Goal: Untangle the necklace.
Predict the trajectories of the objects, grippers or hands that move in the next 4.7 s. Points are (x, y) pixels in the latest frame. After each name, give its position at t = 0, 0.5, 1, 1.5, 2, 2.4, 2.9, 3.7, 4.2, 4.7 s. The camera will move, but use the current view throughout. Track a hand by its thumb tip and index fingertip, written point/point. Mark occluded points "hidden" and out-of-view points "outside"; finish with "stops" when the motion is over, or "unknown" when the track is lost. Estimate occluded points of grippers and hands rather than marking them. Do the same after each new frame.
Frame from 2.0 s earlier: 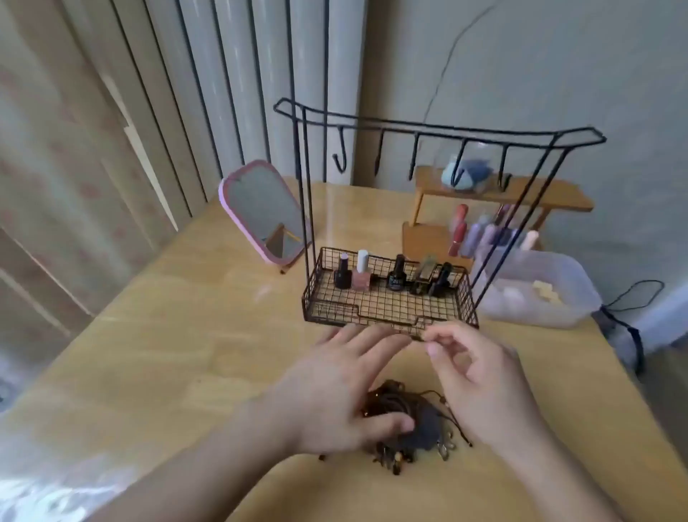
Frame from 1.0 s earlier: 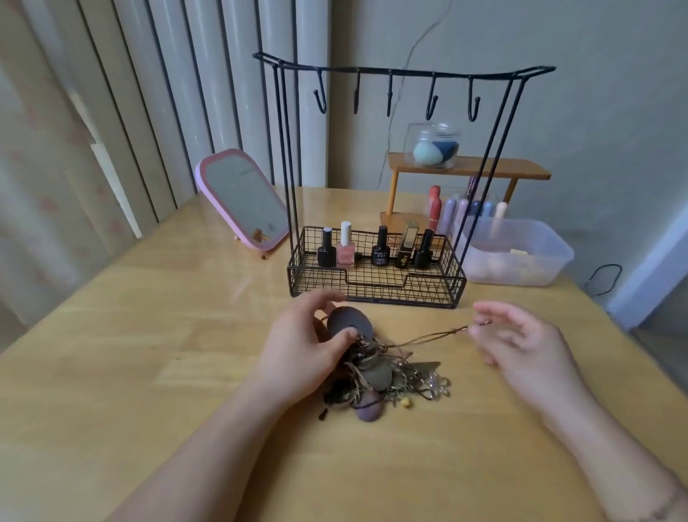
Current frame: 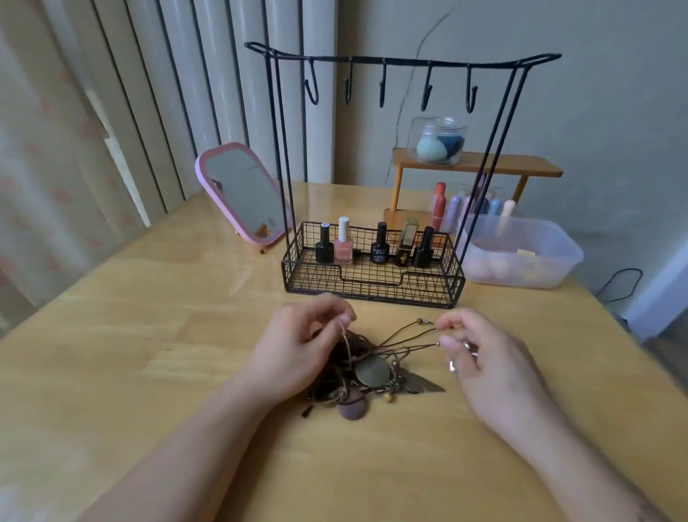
tangled bunch of cord necklaces with pendants: (363, 373) (335, 371) (308, 385) (375, 359) (392, 375) (399, 379) (397, 389) (365, 379) (362, 379) (370, 370)
left hand: (344, 315)/(351, 325) (294, 258)/(338, 283) (247, 256)/(356, 250) (215, 271)/(208, 248) (354, 344)/(363, 334) (379, 344)/(393, 335) (379, 357)/(394, 356) (361, 321)/(355, 337) (356, 320)/(358, 305) (309, 313)/(342, 312)
right hand: (446, 335)/(438, 334) (341, 376)/(347, 339) (279, 409)/(295, 348) (371, 328)/(381, 356) (416, 318)/(409, 321) (431, 300)/(416, 293) (486, 282)/(460, 328) (388, 343)/(386, 344) (371, 338)/(367, 338) (414, 307)/(410, 313)

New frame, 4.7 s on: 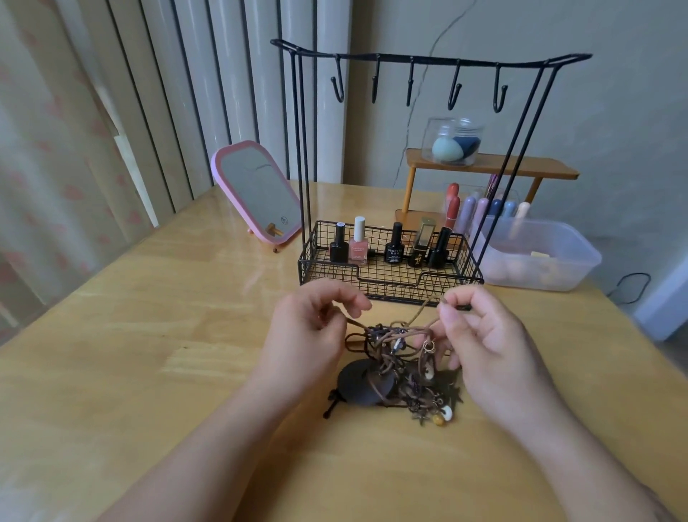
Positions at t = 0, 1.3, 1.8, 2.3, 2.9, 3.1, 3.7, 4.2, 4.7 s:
tangled bunch of cord necklaces with pendants: (398, 371) (388, 370) (385, 372) (381, 370) (393, 387) (391, 388) (365, 387) (344, 353) (360, 370)
left hand: (329, 313)/(365, 313) (360, 286)/(364, 301) (367, 286)/(366, 301) (367, 289)/(367, 300) (391, 313)/(386, 317) (396, 317)/(387, 325) (325, 254)/(343, 312) (234, 218)/(307, 224) (270, 307)/(314, 271)
right hand: (438, 308)/(435, 314) (439, 329)/(421, 327) (415, 339)/(412, 332) (427, 333)/(411, 341) (422, 315)/(407, 329) (438, 304)/(413, 352) (444, 313)/(416, 301) (403, 385)/(406, 380) (537, 277)/(541, 314)

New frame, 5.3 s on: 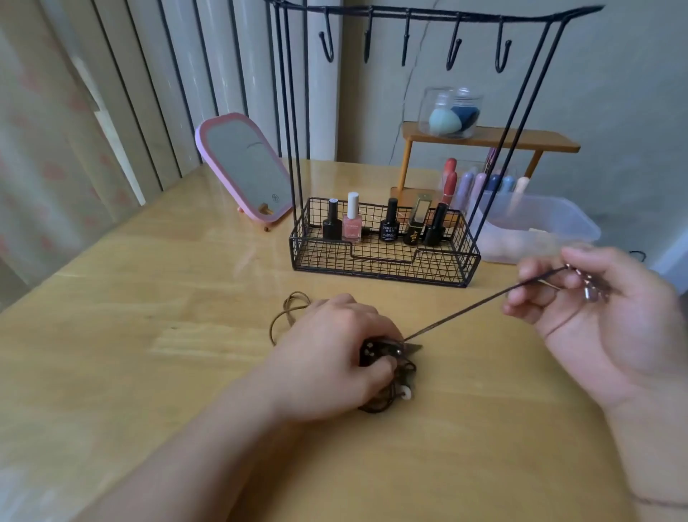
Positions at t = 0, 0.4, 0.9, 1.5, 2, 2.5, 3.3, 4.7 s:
tangled bunch of cord necklaces with pendants: (389, 361) (366, 362) (372, 373) (363, 363) (359, 357) (346, 359) (332, 359) (352, 366)
left hand: (396, 357)/(406, 343) (371, 321)/(400, 303) (389, 327)/(401, 285) (375, 313)/(392, 290) (355, 297)/(372, 276) (344, 287)/(359, 262) (343, 279)/(360, 251) (342, 282)/(350, 268)
right hand: (568, 255)/(591, 293) (493, 340)/(486, 332) (404, 325)/(394, 314) (442, 359)/(434, 376) (448, 295)/(448, 327) (440, 316)/(449, 322) (348, 342)/(351, 350) (442, 299)/(414, 254)

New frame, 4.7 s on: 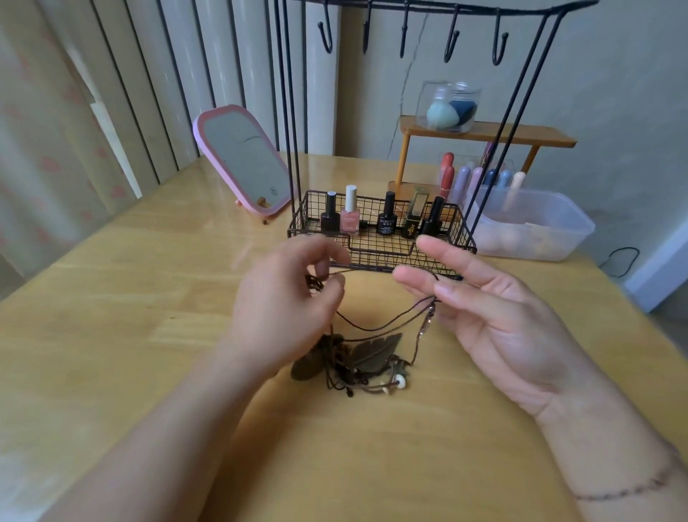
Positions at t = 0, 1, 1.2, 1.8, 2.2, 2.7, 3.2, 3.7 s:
tangled bunch of cord necklaces with pendants: (349, 353) (383, 375) (372, 366) (358, 366) (357, 367) (360, 367) (357, 381) (355, 372)
left hand: (341, 272)/(348, 259) (412, 298)/(413, 295) (396, 278)/(399, 287) (363, 258)/(368, 262) (353, 251)/(357, 260) (350, 249)/(354, 259) (360, 249)/(366, 264) (362, 256)/(366, 263)
right hand: (438, 287)/(411, 243) (441, 279)/(421, 236) (445, 286)/(414, 250) (414, 308)/(411, 257) (419, 335)/(399, 266) (417, 339)/(396, 266) (403, 331)/(380, 270) (399, 322)/(393, 251)

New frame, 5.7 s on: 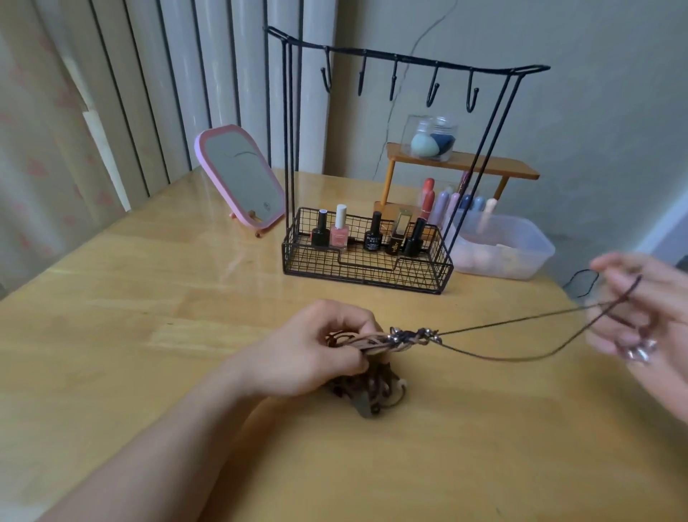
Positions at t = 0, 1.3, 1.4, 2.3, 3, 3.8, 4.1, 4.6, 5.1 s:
tangled bunch of cord necklaces with pendants: (374, 368) (344, 383) (345, 381) (344, 390) (343, 394) (350, 392) (355, 400) (359, 396) (351, 383)
left hand: (366, 358)/(367, 362) (351, 357)/(374, 337) (351, 353)/(371, 333) (384, 348)/(383, 344) (385, 343)/(387, 351) (387, 327)/(385, 339) (398, 331)/(399, 345) (394, 337)/(398, 350) (381, 315)/(386, 321)
right hand: (590, 305)/(591, 332) (405, 380)/(393, 338) (406, 385)/(395, 345) (402, 357)/(408, 374) (394, 359)/(396, 356) (383, 344)/(389, 343) (392, 359)/(391, 357) (437, 330)/(440, 362) (403, 344)/(404, 355)

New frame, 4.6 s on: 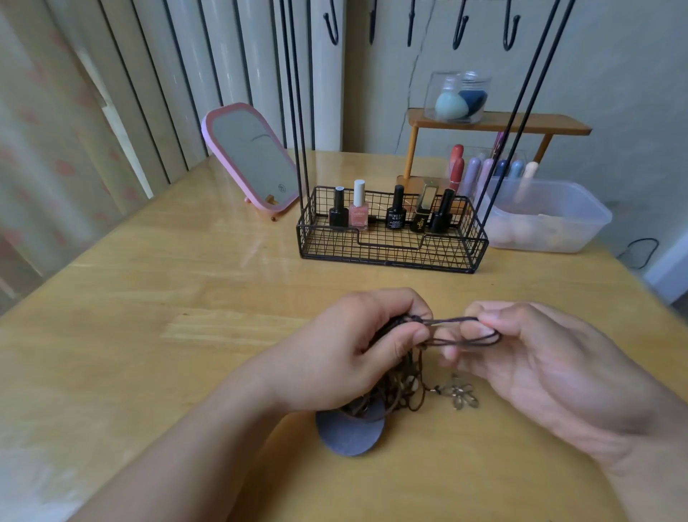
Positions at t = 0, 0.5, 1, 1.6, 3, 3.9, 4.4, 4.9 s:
tangled bunch of cord necklaces with pendants: (382, 393) (372, 378) (369, 387) (354, 380) (334, 382) (330, 384) (320, 381) (309, 375)
left hand: (421, 325)/(425, 340) (404, 300)/(410, 307) (413, 318)/(416, 317) (326, 266)/(358, 217) (333, 290)/(393, 206) (315, 300)/(396, 208) (311, 288)/(376, 204) (304, 256)/(360, 178)
right hand: (472, 316)/(478, 354) (431, 334)/(434, 344) (425, 318)/(422, 319) (420, 351)/(414, 364) (427, 326)/(428, 323) (412, 339)/(367, 317) (435, 341)/(421, 326) (397, 385)/(394, 379)

